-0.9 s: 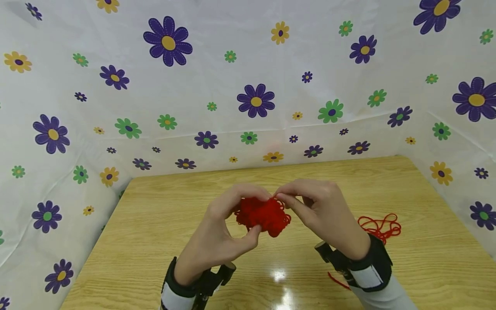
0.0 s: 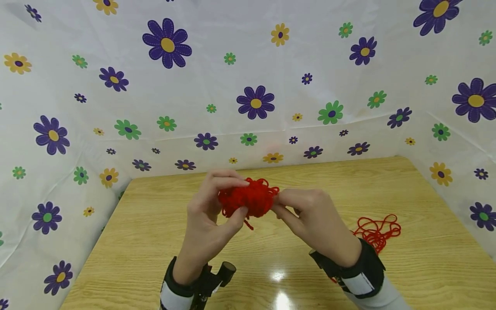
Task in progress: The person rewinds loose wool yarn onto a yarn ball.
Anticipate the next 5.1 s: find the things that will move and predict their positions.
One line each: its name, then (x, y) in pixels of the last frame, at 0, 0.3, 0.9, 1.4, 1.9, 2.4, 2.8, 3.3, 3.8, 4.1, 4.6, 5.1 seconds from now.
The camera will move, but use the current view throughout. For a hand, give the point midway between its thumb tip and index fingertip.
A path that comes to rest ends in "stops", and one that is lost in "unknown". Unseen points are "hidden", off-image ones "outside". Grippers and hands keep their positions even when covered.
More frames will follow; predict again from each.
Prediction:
red yarn ball: (248, 199) (247, 194) (254, 194) (258, 197) (259, 206) (261, 215) (264, 222) (262, 214) (258, 212) (252, 204) (246, 196) (246, 187)
left hand: (239, 192) (240, 190) (249, 190) (256, 194) (261, 202) (261, 211) (259, 217) (252, 208) (247, 204) (240, 198) (232, 189) (238, 187)
right hand: (260, 203) (254, 207) (256, 212) (257, 215) (259, 215) (264, 208) (268, 198) (268, 194) (263, 197) (261, 201) (254, 210) (247, 221)

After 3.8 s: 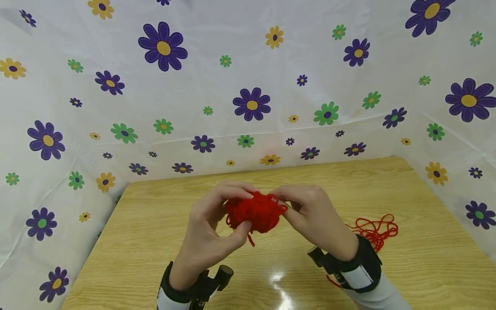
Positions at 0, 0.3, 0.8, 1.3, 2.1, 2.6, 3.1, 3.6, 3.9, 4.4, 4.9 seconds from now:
red yarn ball: (254, 213) (249, 205) (242, 197) (242, 187) (258, 215) (267, 231) (267, 229) (258, 211) (257, 208) (258, 213) (264, 218)
loose red yarn strand: (374, 232) (374, 233) (372, 236) (369, 238) (373, 244) (373, 244) (374, 238) (373, 241) (373, 242) (373, 242) (375, 238)
left hand: (243, 205) (236, 198) (228, 190) (234, 188) (255, 213) (258, 227) (261, 217) (247, 208) (247, 204) (251, 207) (260, 213)
right hand: (260, 198) (258, 202) (251, 212) (244, 222) (262, 213) (263, 206) (264, 200) (264, 199) (262, 201) (262, 201) (267, 199)

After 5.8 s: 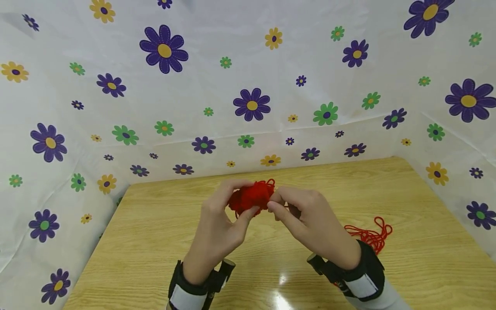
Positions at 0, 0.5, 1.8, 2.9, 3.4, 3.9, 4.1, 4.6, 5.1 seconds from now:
red yarn ball: (251, 198) (244, 190) (265, 220) (262, 224) (258, 221) (252, 207) (251, 202) (243, 190) (241, 188)
left hand: (248, 195) (235, 186) (253, 205) (256, 215) (256, 217) (250, 203) (248, 198) (237, 185) (228, 182)
right hand: (262, 207) (248, 216) (260, 204) (266, 198) (264, 202) (263, 204) (262, 205) (257, 211) (246, 220)

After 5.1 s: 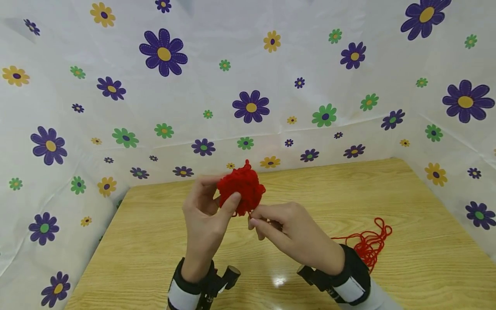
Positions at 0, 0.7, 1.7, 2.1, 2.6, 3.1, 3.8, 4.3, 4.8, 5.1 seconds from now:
red yarn ball: (240, 189) (253, 210) (261, 224) (257, 216) (255, 215) (252, 213) (236, 194) (247, 203) (261, 223) (268, 233)
left hand: (227, 183) (235, 197) (253, 212) (252, 209) (250, 208) (254, 204) (224, 182) (231, 189) (248, 203) (262, 215)
right hand: (245, 221) (251, 213) (264, 201) (266, 200) (265, 200) (261, 204) (251, 218) (251, 216) (258, 207) (261, 204)

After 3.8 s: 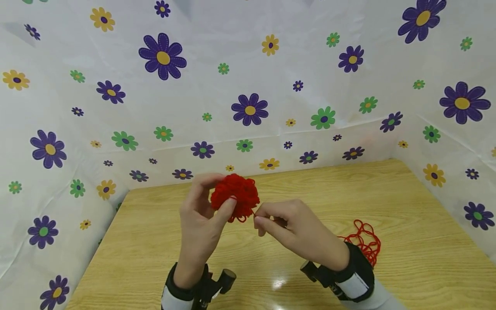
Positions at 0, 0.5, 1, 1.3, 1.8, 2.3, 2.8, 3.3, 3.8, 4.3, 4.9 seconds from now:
red yarn ball: (235, 197) (245, 206) (259, 226) (267, 236) (264, 233) (262, 230) (256, 219) (246, 199) (241, 194) (243, 200) (245, 207)
left hand: (223, 185) (229, 192) (247, 206) (260, 218) (261, 218) (260, 217) (254, 209) (238, 192) (227, 189) (225, 191) (227, 193)
right hand: (249, 220) (250, 218) (257, 210) (260, 206) (263, 205) (264, 204) (263, 205) (255, 216) (249, 218) (252, 218) (256, 213)

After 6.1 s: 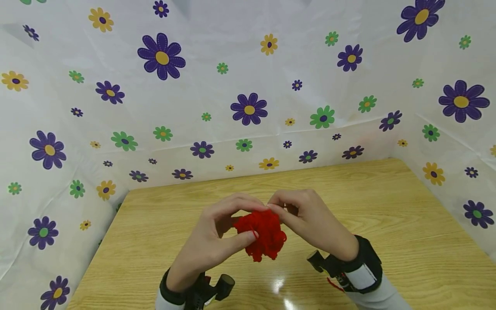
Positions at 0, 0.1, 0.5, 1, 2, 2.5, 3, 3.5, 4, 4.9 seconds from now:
red yarn ball: (260, 234) (261, 236) (261, 236) (262, 233) (251, 206) (252, 209) (251, 215) (235, 194) (245, 202) (262, 229)
loose red yarn strand: (335, 283) (335, 283) (335, 283) (335, 284) (356, 243) (355, 242) (353, 239) (346, 238) (336, 292) (324, 256)
left hand: (252, 215) (254, 218) (257, 220) (256, 219) (243, 198) (243, 205) (248, 207) (225, 192) (231, 195) (250, 213)
right hand: (259, 208) (261, 207) (262, 206) (262, 205) (252, 217) (252, 218) (254, 217) (252, 219) (251, 217) (260, 207)

